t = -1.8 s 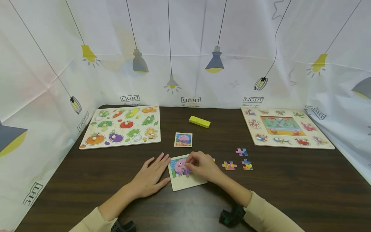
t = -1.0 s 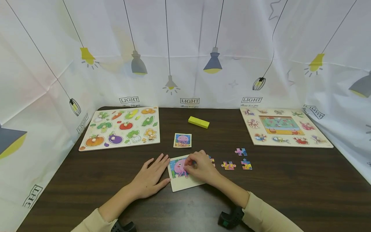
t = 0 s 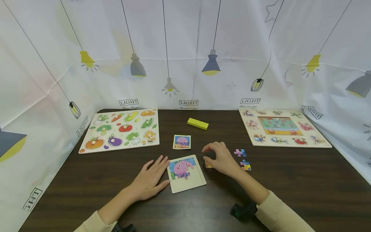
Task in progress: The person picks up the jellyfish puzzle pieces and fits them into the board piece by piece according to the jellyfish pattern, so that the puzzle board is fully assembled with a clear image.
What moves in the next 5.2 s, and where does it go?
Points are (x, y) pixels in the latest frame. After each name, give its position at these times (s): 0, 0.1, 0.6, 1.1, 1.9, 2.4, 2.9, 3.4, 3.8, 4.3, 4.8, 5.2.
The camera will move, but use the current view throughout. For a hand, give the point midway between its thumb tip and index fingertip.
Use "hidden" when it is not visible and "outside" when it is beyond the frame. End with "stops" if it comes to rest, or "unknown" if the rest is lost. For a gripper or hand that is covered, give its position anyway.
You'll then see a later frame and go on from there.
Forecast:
pink and blue jigsaw edge piece: (240, 153) (240, 153) (240, 153) (239, 152) (239, 152) (240, 153) (235, 152) (217, 156) (206, 159) (194, 166) stops
right hand: (209, 154) (213, 152) (234, 148) (243, 148) (242, 150) (245, 149) (239, 148) (223, 151) (212, 154) (199, 161) (195, 165) (195, 167)

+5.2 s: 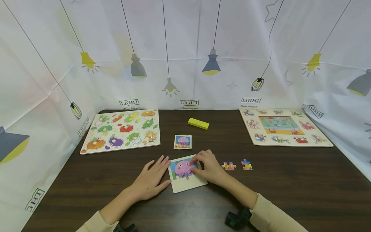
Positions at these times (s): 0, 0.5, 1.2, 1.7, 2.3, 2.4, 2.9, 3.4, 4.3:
right hand: (196, 166) (201, 164) (217, 160) (218, 159) (217, 160) (217, 160) (218, 158) stops

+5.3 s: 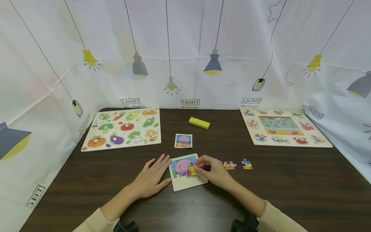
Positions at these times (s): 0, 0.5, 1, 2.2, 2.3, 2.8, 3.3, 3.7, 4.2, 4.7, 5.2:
yellow jigsaw corner piece with blue tab: (192, 170) (184, 177) (180, 181) stops
right hand: (201, 166) (193, 173) (189, 176) (186, 178) (186, 178) (185, 178) (185, 179) (186, 178) (205, 167) (228, 163) (230, 164)

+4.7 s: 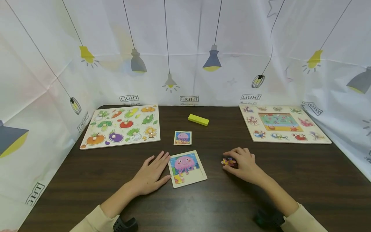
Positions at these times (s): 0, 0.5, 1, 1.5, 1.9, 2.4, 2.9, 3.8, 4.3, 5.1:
pink and orange jigsaw piece with two tabs: (228, 162) (228, 162) (228, 162) (224, 161) (216, 162) (202, 167) (191, 174) (187, 176) stops
right hand: (227, 160) (230, 160) (230, 161) (226, 159) (219, 158) (206, 163) (196, 170) (192, 173) (192, 174) (208, 165)

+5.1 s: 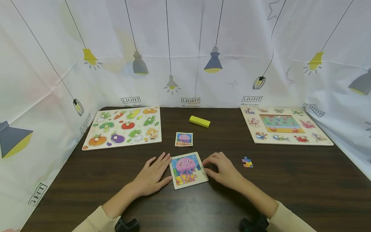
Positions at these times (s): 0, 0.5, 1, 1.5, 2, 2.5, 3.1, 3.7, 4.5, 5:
blue, yellow and pink jigsaw corner piece: (248, 163) (247, 162) (247, 162) (247, 162) (247, 161) (244, 162) (229, 164) (213, 165) (198, 173) (197, 175)
right hand: (209, 166) (232, 157) (248, 156) (250, 160) (250, 161) (250, 160) (236, 160) (219, 160) (204, 168) (203, 170)

